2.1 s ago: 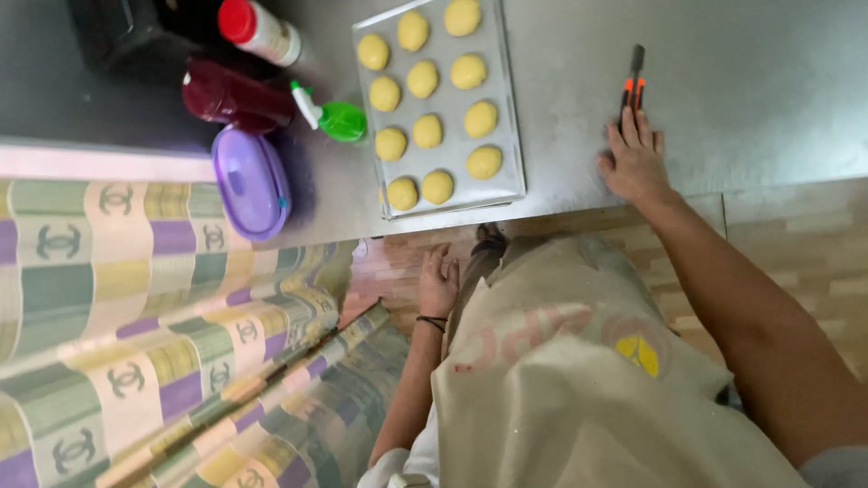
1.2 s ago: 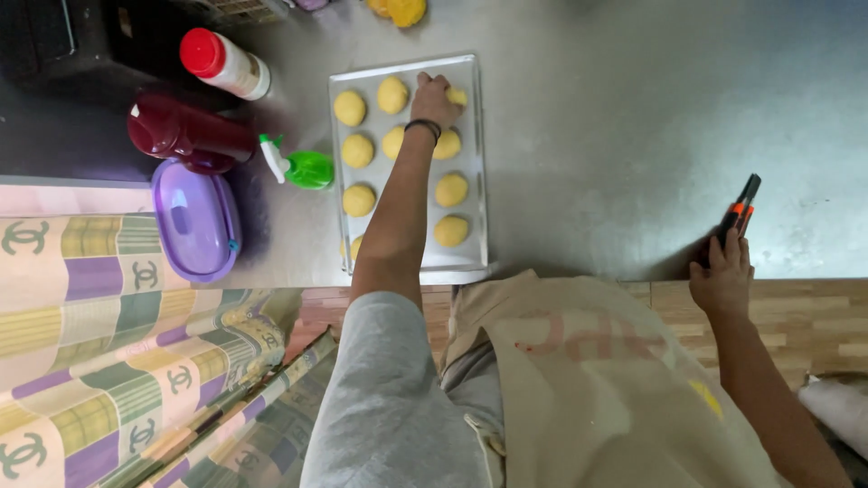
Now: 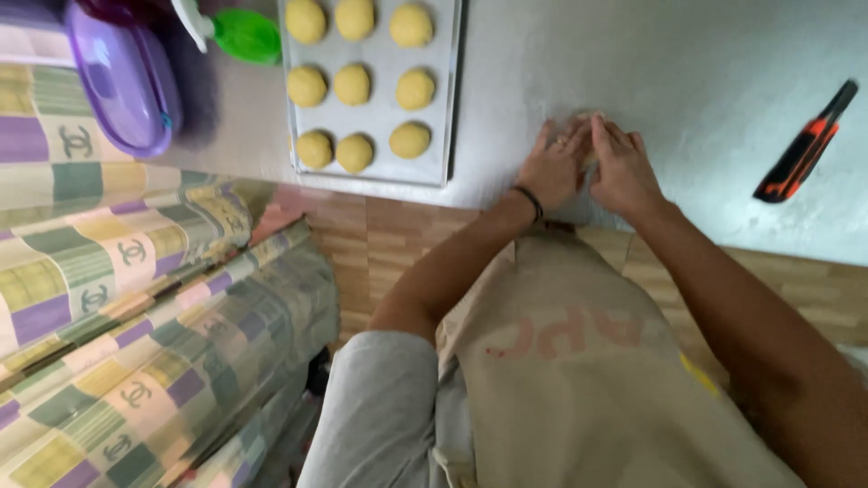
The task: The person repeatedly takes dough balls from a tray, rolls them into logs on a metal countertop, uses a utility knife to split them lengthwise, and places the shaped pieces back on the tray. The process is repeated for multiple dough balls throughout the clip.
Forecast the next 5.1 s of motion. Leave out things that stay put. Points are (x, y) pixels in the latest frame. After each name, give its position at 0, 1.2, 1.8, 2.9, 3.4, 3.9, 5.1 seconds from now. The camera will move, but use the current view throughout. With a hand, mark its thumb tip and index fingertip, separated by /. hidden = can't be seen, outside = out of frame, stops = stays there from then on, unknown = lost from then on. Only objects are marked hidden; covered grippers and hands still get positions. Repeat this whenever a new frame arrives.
yellow dough piece: (586, 133) (592, 131) (587, 132) (594, 142) (582, 156) (582, 151) hidden
left hand: (582, 175)/(589, 139) (567, 172)/(581, 139) (569, 171)/(576, 156) (574, 143)/(600, 124) (567, 161)/(590, 121) (568, 159)/(579, 113) (482, 229)/(484, 184)
right hand: (599, 171)/(594, 119) (603, 172)/(593, 125) (597, 147)/(602, 102) (599, 141)/(622, 112) (583, 164)/(602, 153) (582, 163)/(600, 131) unknown

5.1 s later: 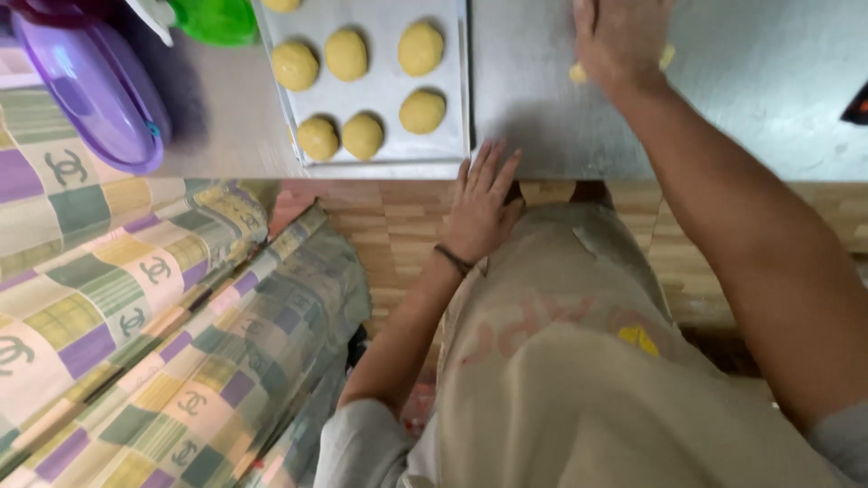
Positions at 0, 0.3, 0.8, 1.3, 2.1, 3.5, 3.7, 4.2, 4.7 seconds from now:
orange and black utility knife: (859, 106) (859, 106) (859, 106) outside (740, 89) (651, 130) (690, 160) (747, 145) (678, 132)
yellow dough piece: hidden (613, 97) (608, 113) (605, 53) (612, 59) (616, 64) (634, 79) stops
left hand: (517, 204)/(517, 153) (483, 220)/(477, 176) (497, 191)/(491, 154) (577, 78)/(585, 42) (604, 82)/(606, 45) (591, 95)/(605, 72) (631, 115)/(638, 64) (638, 76)/(630, 62) (625, 85)/(629, 56)

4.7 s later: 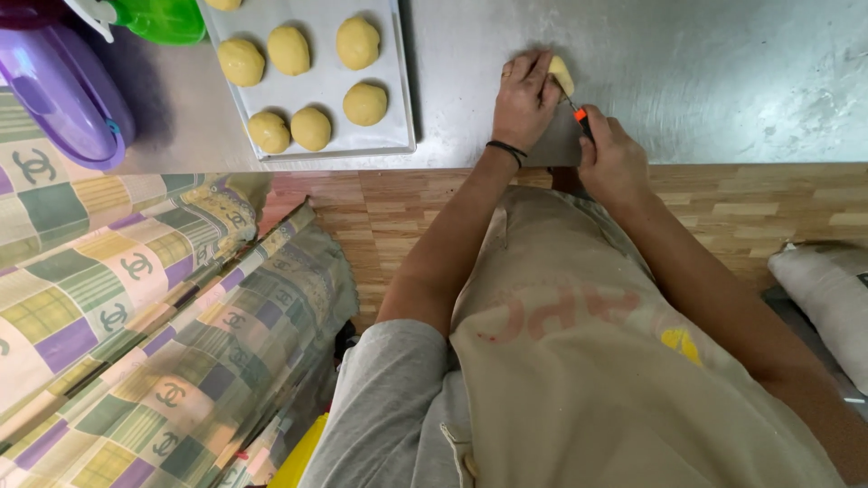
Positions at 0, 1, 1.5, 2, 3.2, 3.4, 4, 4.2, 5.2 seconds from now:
orange and black utility knife: (583, 121) (643, 118) (640, 8) (640, 8) (752, 80) (749, 98) (750, 88) stops
yellow dough piece: (559, 75) (558, 69) (542, 62) outside outside stops
yellow dough piece: outside outside outside outside (538, 75) (540, 78) (535, 50) (531, 38) (540, 53)
left hand: (549, 78)/(550, 50) (563, 96)/(543, 41) (530, 58)/(534, 34) outside (543, 49)/(533, 35) (522, 72)/(509, 40) (533, 108)/(538, 71) (530, 102)/(541, 58) (549, 57)/(553, 4)
right hand: (586, 140)/(586, 107) (642, 148)/(648, 108) (539, 81)/(549, 39) outside (733, 80)/(776, 46) (718, 81)/(775, 35) (562, 111)/(541, 56) (548, 107)/(532, 42) (551, 60)/outside

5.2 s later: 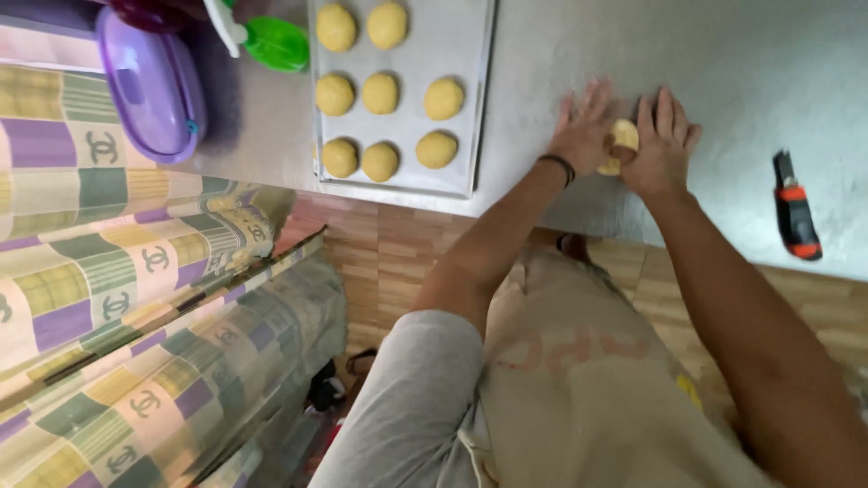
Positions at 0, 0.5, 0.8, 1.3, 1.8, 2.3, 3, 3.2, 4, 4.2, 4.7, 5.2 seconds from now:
orange and black utility knife: (793, 207) (793, 207) (793, 207) (793, 207) (793, 207) (793, 207) (793, 207) (793, 207) (793, 207) (793, 207) (783, 211) (735, 228)
yellow dough piece: (618, 145) (616, 168) (608, 161) (615, 155) (611, 177) (606, 175) (600, 186) (608, 119) (586, 197) (591, 142) (609, 174) (634, 174)
left hand: (613, 150)/(624, 109) (605, 156)/(617, 123) (597, 166)/(611, 124) (593, 177)/(616, 154) (595, 188)/(617, 155) (595, 190)/(609, 148) (500, 236)/(505, 190) (502, 228)/(510, 180) (456, 228)/(453, 196) (504, 194)/(521, 155) (576, 200)/(595, 182) (623, 169)/(627, 154)
right hand: (620, 153)/(646, 104) (619, 161)/(634, 132) (608, 167)/(623, 143) (612, 176)/(636, 152) (604, 179)/(633, 166) (600, 189)/(616, 166) (570, 195)/(588, 160) (581, 84)/(606, 49) (553, 205)/(569, 175) (551, 99)/(573, 66) (766, 237)/(804, 216) (720, 237)/(724, 235)

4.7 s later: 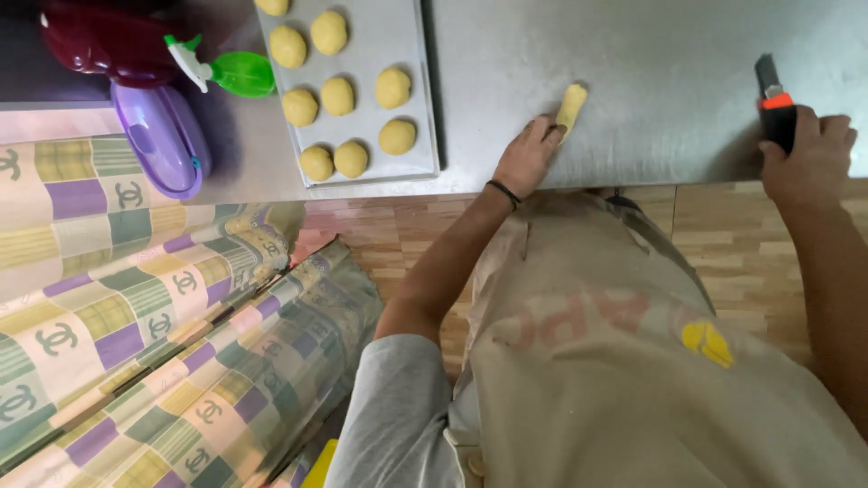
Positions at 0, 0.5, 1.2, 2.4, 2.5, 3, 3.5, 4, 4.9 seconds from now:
orange and black utility knife: (777, 111) (715, 140) (616, 158) (701, 107) (701, 107) (701, 107) (701, 107) (701, 107) (640, 89)
yellow dough piece: (567, 114) (591, 108) (602, 112) (630, 120) (649, 111) (667, 79) (617, 100) (470, 88) (393, 30)
left hand: (549, 149)/(562, 126) (589, 107)/(591, 90) (593, 118)/(596, 94) (628, 131)/(613, 82) (647, 122)/(637, 77) (660, 56)/(653, 50) (612, 89)/(603, 75) (450, 56)/(444, 46) (397, 43)/(370, 15)
right hand: (763, 144)/(799, 110) (701, 153)/(705, 150) (613, 173)/(619, 143) (654, 131)/(654, 101) (655, 134)/(656, 97) (681, 70)/(681, 54) (621, 92)/(613, 64) (498, 105)/(496, 114) (649, 102)/(670, 56)

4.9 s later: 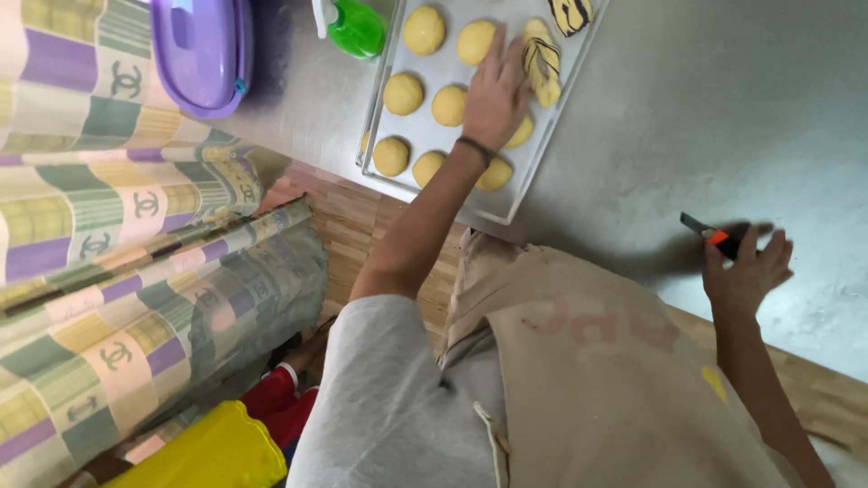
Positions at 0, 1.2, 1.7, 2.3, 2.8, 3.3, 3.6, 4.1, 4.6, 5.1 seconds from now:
orange and black utility knife: (722, 241) (807, 263) stops
yellow dough piece: (519, 130) (664, 187) (654, 209) (659, 206) (654, 206) (647, 214) (640, 217) (652, 205) (638, 234) (640, 241)
left hand: (530, 87)/(521, 49) (638, 226)/(647, 203) (625, 240)/(641, 205) (653, 194)/(668, 186) (650, 210)/(670, 176) (638, 209)/(658, 175) (628, 212)/(653, 176) (636, 226)/(652, 198) (626, 228)/(652, 200) (581, 240)/(594, 200)
right hand: (711, 247)/(748, 223) (671, 234)/(671, 191) (658, 238)/(670, 200) (661, 196)/(696, 153) (647, 205)/(672, 193) (648, 212)/(668, 194) (643, 217)/(663, 201) (637, 223)/(667, 207) (640, 223)/(665, 215) (608, 244)/(630, 219)

